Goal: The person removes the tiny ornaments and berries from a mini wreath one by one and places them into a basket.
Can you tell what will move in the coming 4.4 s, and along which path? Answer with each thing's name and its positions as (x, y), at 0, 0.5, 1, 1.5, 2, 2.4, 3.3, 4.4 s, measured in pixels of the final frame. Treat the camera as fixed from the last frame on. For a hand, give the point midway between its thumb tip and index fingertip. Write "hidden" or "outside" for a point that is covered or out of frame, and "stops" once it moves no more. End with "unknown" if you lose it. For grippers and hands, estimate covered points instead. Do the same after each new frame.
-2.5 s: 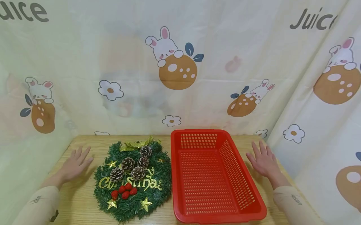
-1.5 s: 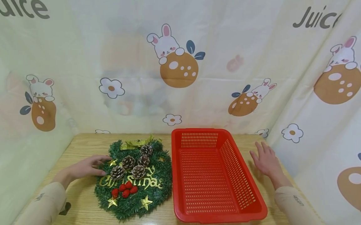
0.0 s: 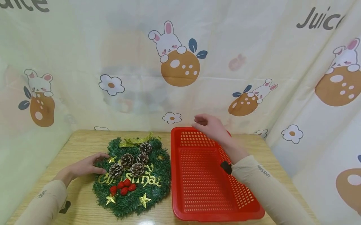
white-tipped pine cone: (146, 148) (146, 148) (146, 148) (146, 148) (146, 148) (144, 147) (143, 146) (151, 126)
right hand: (199, 121) (168, 123) (155, 129) (151, 133) (152, 138) (151, 144) (151, 146) (156, 125)

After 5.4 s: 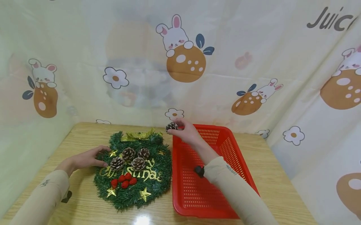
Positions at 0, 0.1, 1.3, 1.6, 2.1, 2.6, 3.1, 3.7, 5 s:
white-tipped pine cone: (172, 128) (175, 129) (186, 138) (186, 140) (185, 143) stops
right hand: (176, 126) (179, 128) (191, 137) (191, 139) (190, 142) (189, 145) (191, 143) (194, 139) (173, 126)

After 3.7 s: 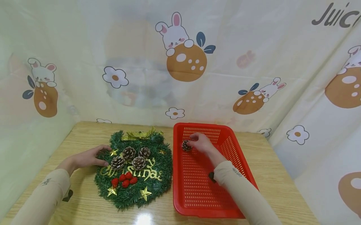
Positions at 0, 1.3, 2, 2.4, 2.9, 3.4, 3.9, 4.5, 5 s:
right hand: (194, 139) (174, 126) (159, 120) (148, 123) (139, 130) (137, 138) (136, 142) (134, 145) (134, 147)

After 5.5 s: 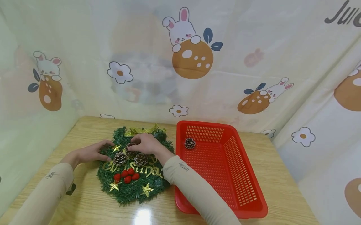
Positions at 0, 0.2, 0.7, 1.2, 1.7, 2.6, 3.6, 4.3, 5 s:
white-tipped pine cone: (131, 149) (133, 146) (138, 135) (143, 125) (159, 126) (181, 128) (198, 136) (201, 144) (201, 145)
right hand: (137, 143) (139, 140) (142, 131) (149, 120) (164, 121) (186, 122) (204, 131) (207, 138) (207, 140)

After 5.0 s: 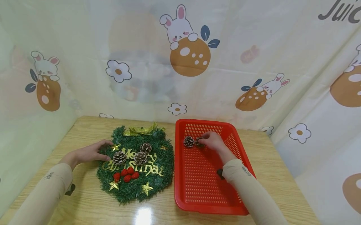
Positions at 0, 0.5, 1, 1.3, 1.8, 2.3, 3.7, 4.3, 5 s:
right hand: (206, 138) (204, 133) (190, 126) (179, 121) (165, 114) (153, 120) (150, 141) stops

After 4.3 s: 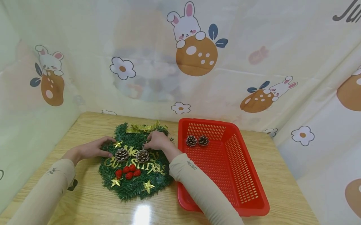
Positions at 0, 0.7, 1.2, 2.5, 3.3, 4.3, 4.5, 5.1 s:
white-tipped pine cone: (148, 146) (148, 144) (148, 140) (158, 127) (180, 132) (199, 138) (207, 137) (216, 139)
right hand: (153, 142) (152, 141) (153, 137) (159, 126) (180, 131) (201, 136) (208, 135) (218, 136)

